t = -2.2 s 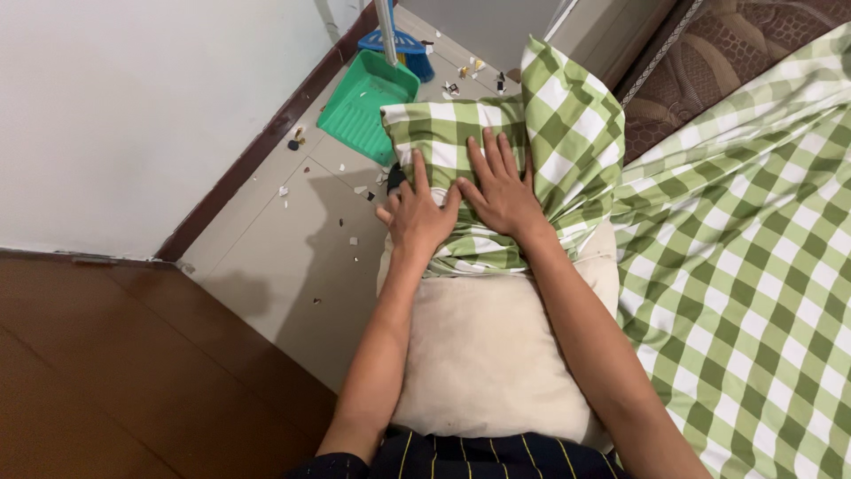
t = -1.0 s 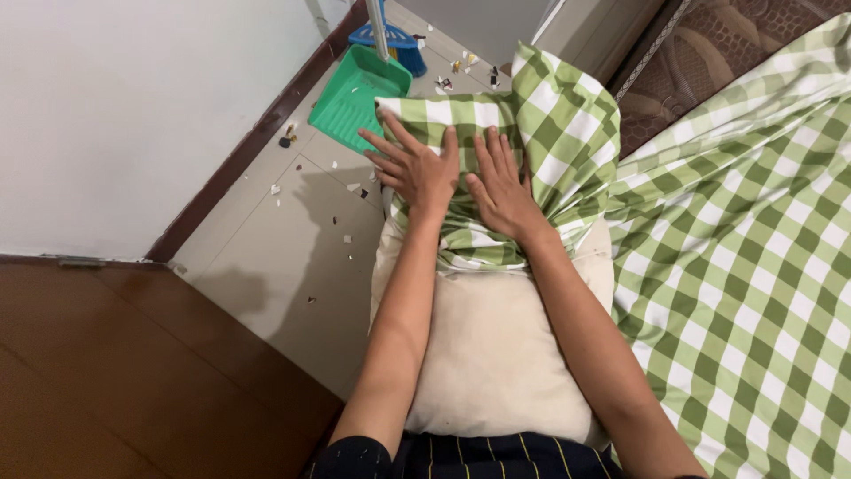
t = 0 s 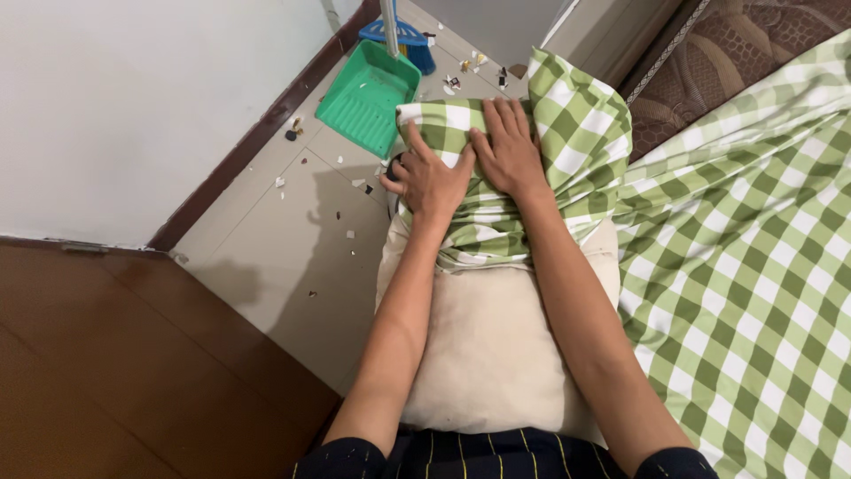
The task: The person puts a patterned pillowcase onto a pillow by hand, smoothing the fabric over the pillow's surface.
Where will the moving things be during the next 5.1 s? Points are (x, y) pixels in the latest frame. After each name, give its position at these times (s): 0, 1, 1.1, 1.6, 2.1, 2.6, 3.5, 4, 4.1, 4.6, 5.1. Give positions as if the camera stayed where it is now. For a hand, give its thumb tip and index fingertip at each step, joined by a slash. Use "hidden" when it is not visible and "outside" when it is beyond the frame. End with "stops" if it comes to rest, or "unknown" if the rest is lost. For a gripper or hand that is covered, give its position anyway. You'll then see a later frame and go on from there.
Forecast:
green checkered pillowcase: (521, 170) (523, 171) (522, 167) (510, 162) (506, 161) (499, 162) (506, 164) (503, 159) (502, 161) stops
left hand: (473, 142)/(406, 119) (497, 141)/(453, 93) (534, 140)/(501, 85) (603, 168)/(584, 99) (600, 179)/(561, 102) (593, 189)/(567, 106) (595, 167)/(567, 103) (590, 165)/(563, 103) (588, 168)/(561, 106) (591, 171)/(562, 104) (593, 176)/(564, 112)
right hand: (475, 133)/(489, 99) (595, 167)/(635, 154) (589, 175)/(631, 162) (566, 209)/(618, 179) (619, 196)/(642, 180) (618, 136)/(601, 140) (603, 183)/(612, 175) (645, 118)/(682, 101) (612, 125)/(646, 110) (605, 152)/(607, 147) (611, 162)/(594, 183)

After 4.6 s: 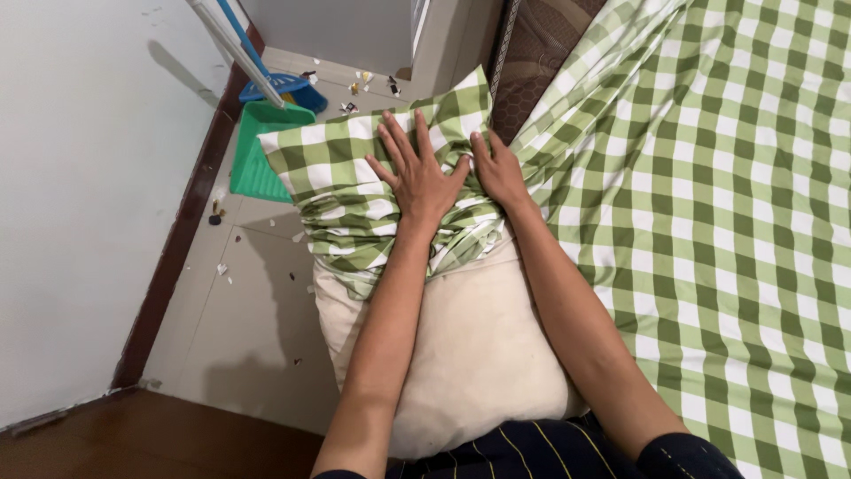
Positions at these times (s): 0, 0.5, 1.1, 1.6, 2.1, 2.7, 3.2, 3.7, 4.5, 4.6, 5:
left hand: (468, 157)/(413, 108) (470, 162)/(419, 115) (467, 161)/(421, 151) (475, 153)/(432, 113) (476, 178)/(429, 120) (490, 187)/(433, 115) (490, 181)/(436, 133) (485, 175)/(428, 113) (460, 100)/(449, 98) (454, 99)/(440, 105) (427, 115)/(428, 128)
right hand: (475, 134)/(479, 127) (483, 142)/(481, 164) (506, 113)/(495, 104) (484, 138)/(477, 152) (478, 147)/(480, 155) (488, 150)/(525, 107) (487, 154)/(503, 126) (477, 162)/(496, 126) (482, 172)/(493, 129) (480, 172)/(494, 129) (489, 139)/(502, 101)

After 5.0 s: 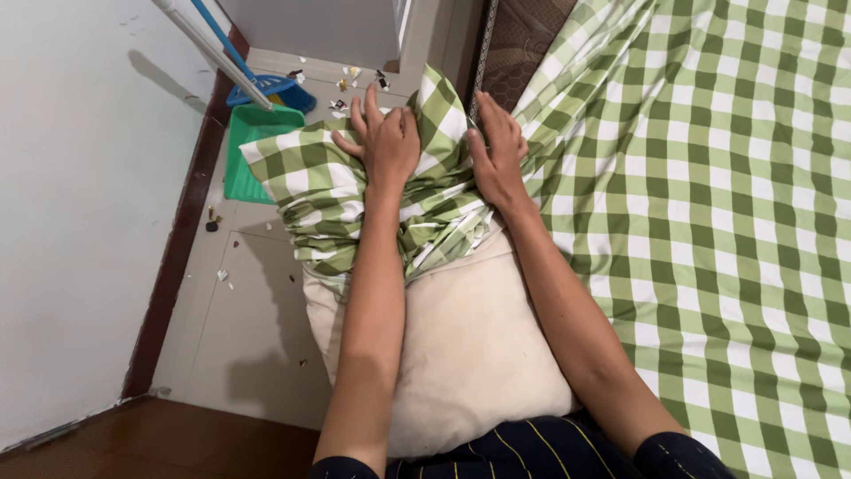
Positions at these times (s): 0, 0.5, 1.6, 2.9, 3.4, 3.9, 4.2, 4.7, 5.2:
left hand: (406, 113)/(409, 125) (398, 124)/(404, 134) (438, 145)/(409, 117) (434, 140)/(384, 96) (406, 192)/(382, 163) (413, 226)/(401, 207) (404, 219)/(392, 200) (376, 227)/(373, 222) (396, 254)/(389, 252)
right hand: (471, 134)/(481, 94) (462, 133)/(455, 135) (445, 161)/(457, 138) (450, 155)/(468, 120) (448, 172)/(447, 152) (433, 207)/(433, 183) (440, 200)/(446, 201) (460, 193)/(451, 177) (391, 193)/(387, 138)

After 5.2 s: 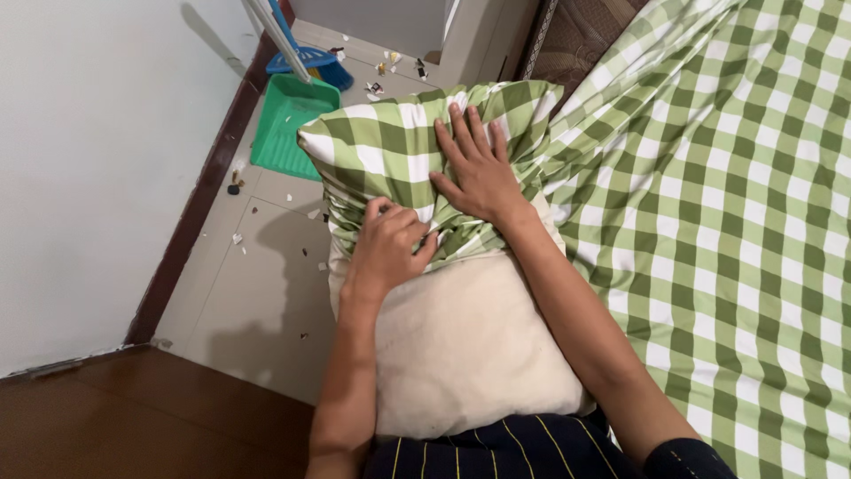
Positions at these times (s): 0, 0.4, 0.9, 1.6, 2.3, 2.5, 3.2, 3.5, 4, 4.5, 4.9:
green checkered pillowcase: (425, 170) (430, 168) (433, 157) (427, 159) (425, 161) (428, 163) (414, 161) (416, 160) (427, 163) (446, 169) (444, 165)
left hand: (433, 234)/(426, 231) (434, 161)/(430, 152) (431, 155)/(408, 109) (416, 242)/(393, 210) (423, 283)/(410, 263) (407, 266)/(380, 234) (356, 291)/(350, 257) (346, 270)/(338, 248) (511, 249)/(486, 194) (521, 279)/(510, 248) (579, 216)/(543, 184)
right hand: (433, 174)/(438, 119) (433, 187)/(440, 137) (438, 181)/(453, 120) (484, 202)/(486, 169) (491, 256)/(495, 236) (498, 251)/(505, 232) (528, 218)/(510, 191) (526, 193)/(517, 184) (557, 223)/(544, 209) (574, 254)/(565, 242) (565, 231)/(556, 212)

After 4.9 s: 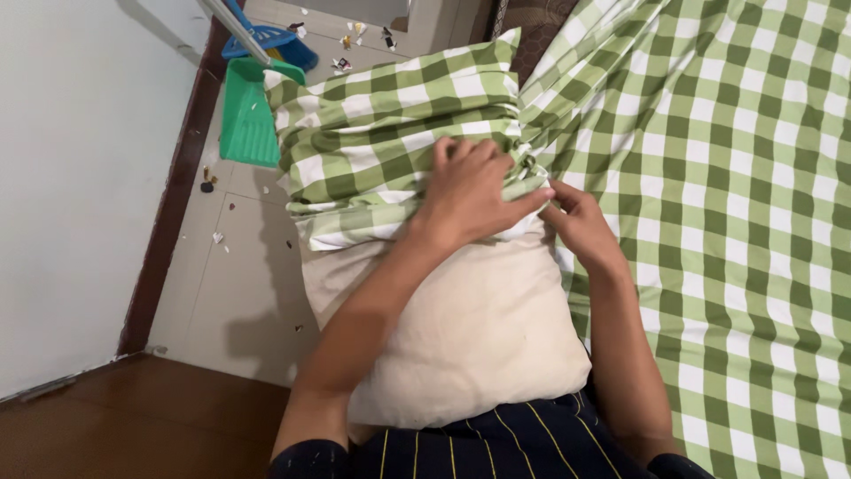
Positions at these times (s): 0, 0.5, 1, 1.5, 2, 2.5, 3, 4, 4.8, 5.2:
green checkered pillowcase: (406, 146) (412, 136) (406, 147) (409, 152) (415, 157) (419, 159) (402, 163) (396, 170) (383, 181) (383, 188)
cream pillow: (449, 317) (449, 314) (447, 317) (450, 322) (447, 322) (451, 328) (440, 349) (424, 331) (410, 337) (413, 349)
left hand: (549, 192)/(511, 159) (526, 178)/(533, 172) (523, 243)/(518, 228) (540, 265)/(536, 260) (531, 258)/(528, 233) (449, 169)/(416, 113) (469, 262)/(435, 201) (311, 232)/(275, 193) (275, 255)/(283, 237) (296, 300)/(293, 277)
right hand: (540, 205)/(531, 186) (516, 190)/(517, 151) (552, 199)/(549, 172) (517, 204)/(523, 189) (518, 223)/(530, 193) (534, 155)/(534, 110) (413, 189)/(425, 132) (331, 278)/(322, 225) (345, 225)/(340, 195) (383, 274)/(365, 231)

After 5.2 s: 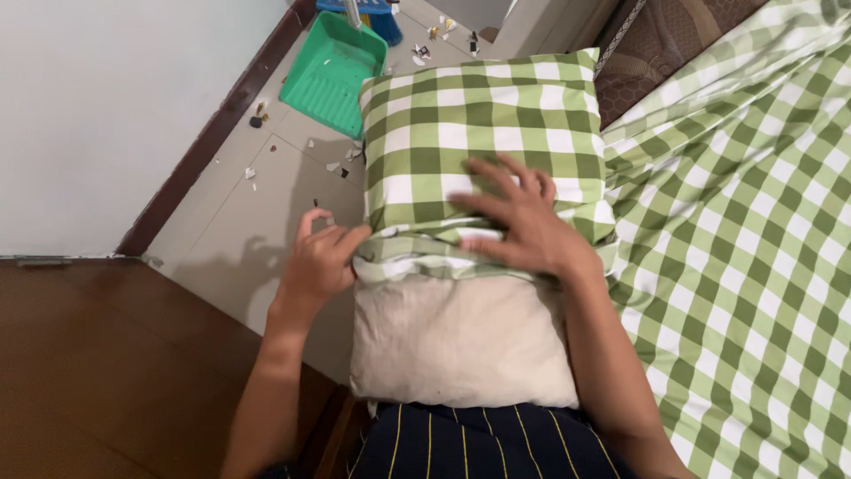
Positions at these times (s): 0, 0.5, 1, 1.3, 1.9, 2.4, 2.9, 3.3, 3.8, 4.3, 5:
cream pillow: (463, 330) (461, 344) (464, 345) (484, 355) (481, 355) (480, 358) (485, 356) (483, 355) (484, 351) (479, 350) (478, 347)
left hand: (357, 249)/(366, 226) (378, 250)/(356, 187) (538, 118)/(502, 62) (525, 169)/(495, 118) (528, 192)/(504, 128) (525, 214)/(504, 148) (507, 237)/(472, 174) (493, 238)/(457, 178) (495, 238)/(456, 181) (498, 218)/(464, 166) (425, 181)/(392, 143)
right hand: (463, 250)/(455, 205) (469, 332)/(456, 269) (473, 345)/(461, 277) (503, 314)/(479, 244) (519, 141)/(539, 106) (519, 161)/(537, 121) (537, 166)/(561, 128) (533, 198)/(559, 151) (456, 186)/(457, 145) (513, 152)/(538, 120) (511, 157)/(534, 123)

